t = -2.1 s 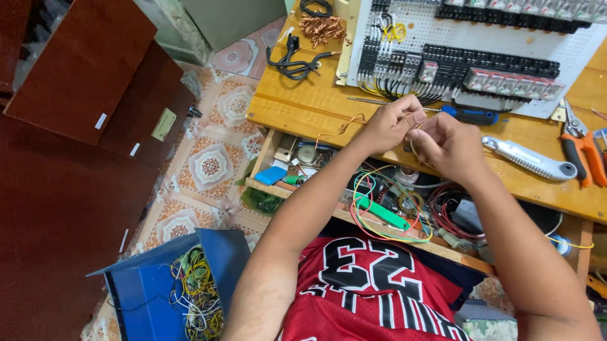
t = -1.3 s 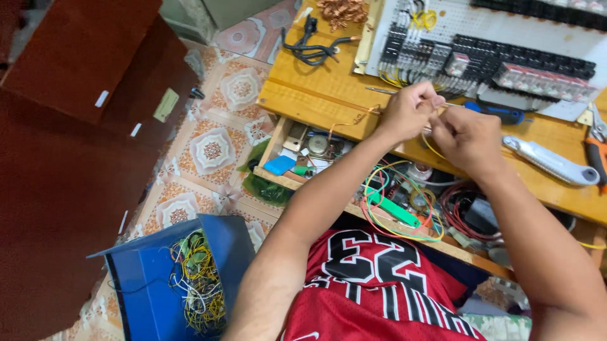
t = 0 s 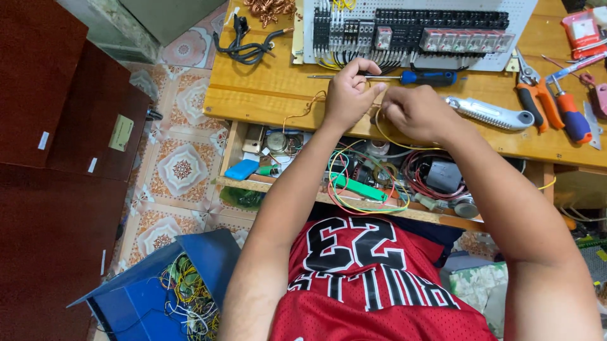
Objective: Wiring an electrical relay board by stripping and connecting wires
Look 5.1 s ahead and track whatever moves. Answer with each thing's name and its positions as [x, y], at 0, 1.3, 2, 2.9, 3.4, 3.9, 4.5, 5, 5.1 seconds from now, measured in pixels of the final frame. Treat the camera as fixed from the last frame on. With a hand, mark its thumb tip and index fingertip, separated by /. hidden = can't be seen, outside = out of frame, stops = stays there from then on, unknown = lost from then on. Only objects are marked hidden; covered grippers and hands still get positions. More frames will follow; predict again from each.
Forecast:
long yellow wire: [398, 144] [413, 143] [417, 98] [396, 108] [408, 106] [405, 118] [401, 108] [422, 96] [435, 106]
left hand: [384, 86]/[377, 75] [349, 72]/[357, 71] [400, 103]/[405, 81] [374, 100]/[377, 104] [390, 106]/[394, 109] [395, 114]/[404, 112] [404, 116]/[391, 110] [381, 86]/[378, 97] [381, 92]/[382, 101]
right hand: [391, 107]/[390, 111] [435, 178]/[442, 186] [428, 104]/[419, 118] [410, 100]/[416, 99] [413, 89]/[416, 88] [405, 112]/[415, 111] [400, 112]/[410, 125] [447, 81]/[447, 90] [438, 77]/[441, 82]

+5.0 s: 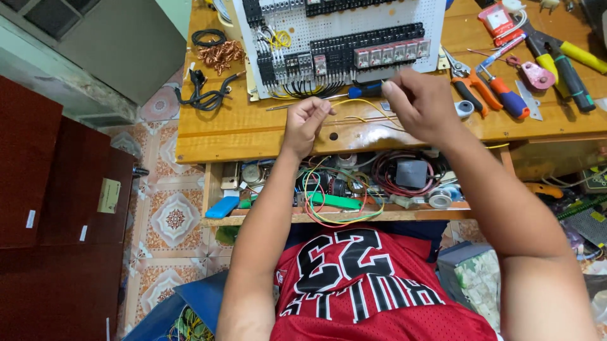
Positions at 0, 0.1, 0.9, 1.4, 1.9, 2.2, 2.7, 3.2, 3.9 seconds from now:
long yellow wire: [370, 105] [383, 112] [432, 156] [424, 136] [423, 137] [419, 134] [418, 122] [495, 119] [543, 140]
green and black pliers: [565, 68] [565, 68] [565, 68] [565, 68] [565, 68] [565, 63] [487, 82] [516, 168] [571, 239]
left hand: [332, 104]/[332, 114] [333, 109]/[336, 117] [344, 112]/[344, 111] [342, 112]/[344, 110] [331, 107]/[332, 102] [328, 109]/[334, 111] [340, 117]/[338, 111] [463, 147]/[461, 146] [568, 208]/[571, 206]
right hand: [386, 88]/[388, 96] [378, 86]/[383, 90] [349, 129]/[352, 130] [427, 82]/[428, 84] [548, 58]/[566, 55] [558, 68]/[576, 83] [495, 102]/[512, 101] [514, 191]/[530, 192] [557, 248]/[561, 258]

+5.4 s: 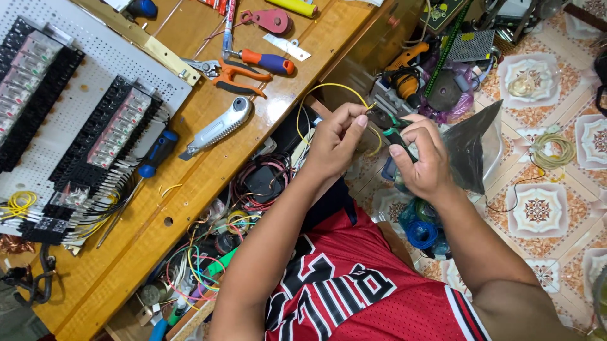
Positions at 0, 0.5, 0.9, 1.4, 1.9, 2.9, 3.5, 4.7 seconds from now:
long yellow wire: [322, 85] [325, 95] [327, 93] [372, 87] [368, 104] hidden [367, 109] [382, 112]
green and black pliers: [396, 131] [407, 137] [389, 137] [436, 102] [403, 139] [395, 134] [377, 150] [417, 137]
left hand: [361, 117]/[370, 117] [391, 139]/[369, 133] [381, 130]/[352, 143] [387, 132]/[375, 136] [360, 118]/[366, 114] [388, 135]/[368, 128] [380, 125]/[358, 141] [372, 127]/[371, 133]
right hand: [394, 144]/[406, 147] [405, 150]/[416, 152] [392, 151]/[390, 165] [440, 114]/[429, 131] [401, 151]/[417, 155] [407, 138]/[420, 137] [386, 146]/[384, 156] [420, 153]/[432, 150]

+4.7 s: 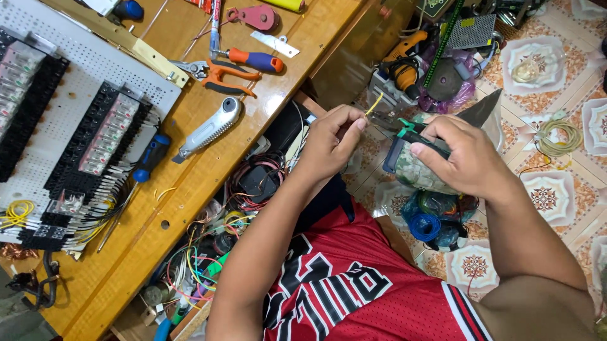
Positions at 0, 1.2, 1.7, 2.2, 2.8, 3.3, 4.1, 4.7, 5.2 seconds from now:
long yellow wire: [374, 106] [374, 113] [383, 155] [177, 251] [143, 321] [167, 282] [165, 285] [154, 313] [150, 308]
green and black pliers: [409, 132] [394, 136] [423, 86] [191, 166] [168, 181] outside outside outside outside
left hand: [365, 122]/[364, 128] [394, 134]/[358, 140] [369, 134]/[344, 142] [152, 274]/[144, 274] [82, 340]/outside outside outside outside outside
right hand: [415, 147]/[428, 143] [401, 146]/[408, 160] [426, 99]/[426, 113] [211, 176]/[223, 155] [187, 188]/[190, 172] outside/[114, 338] outside outside outside

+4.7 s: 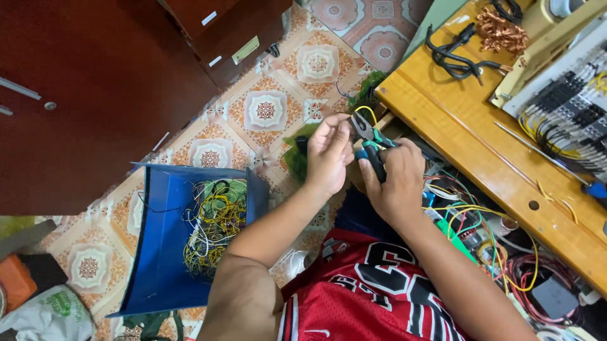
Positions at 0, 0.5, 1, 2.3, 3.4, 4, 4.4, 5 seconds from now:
long yellow wire: [474, 208] [481, 206] [480, 206] [546, 224] [550, 229] [541, 239] [531, 249] [495, 216]
green and black pliers: [373, 142] [385, 142] [380, 142] [570, 198] outside outside outside outside
left hand: [346, 125]/[349, 119] [359, 126]/[359, 123] [378, 133]/[344, 142] [491, 179]/[463, 177] outside outside [604, 210]/outside [576, 169]/[577, 160]
right hand: [362, 161]/[382, 161] [375, 157]/[394, 157] [379, 159]/[393, 162] [561, 211]/[586, 220] outside outside outside [603, 212]/outside

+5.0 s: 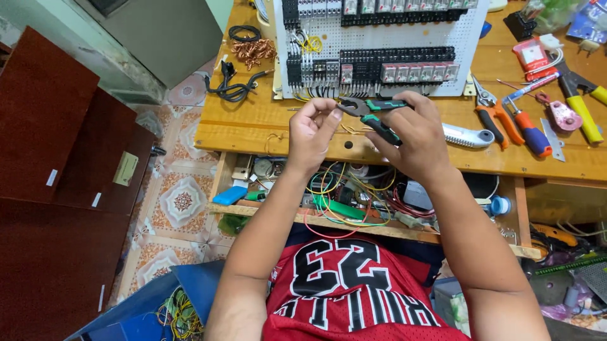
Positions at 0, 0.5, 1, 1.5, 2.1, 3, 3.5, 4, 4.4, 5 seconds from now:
long yellow wire: [327, 175] [326, 176] [324, 175] [254, 179] [303, 179] [352, 177] [358, 177] [361, 189] [350, 183] [332, 189]
green and black pliers: [372, 113] [371, 115] [349, 124] [273, 83] [375, 114] [420, 107] [425, 105] [436, 106] [410, 114] [400, 126]
left hand: [339, 111]/[337, 105] [334, 111]/[342, 105] [340, 113]/[321, 119] [244, 119]/[223, 146] [222, 136]/[219, 146] [407, 125]/[405, 129] [410, 118]/[404, 119] [400, 131]/[405, 127] [365, 111]/[370, 102] [368, 123]/[369, 120]
right hand: [366, 128]/[383, 125] [369, 128]/[384, 128] [349, 139]/[359, 144] [270, 101]/[276, 110] [378, 133]/[398, 124] [403, 133]/[417, 126] [402, 135]/[418, 132] [406, 123]/[424, 124] [401, 134]/[419, 131] [394, 140]/[413, 134]

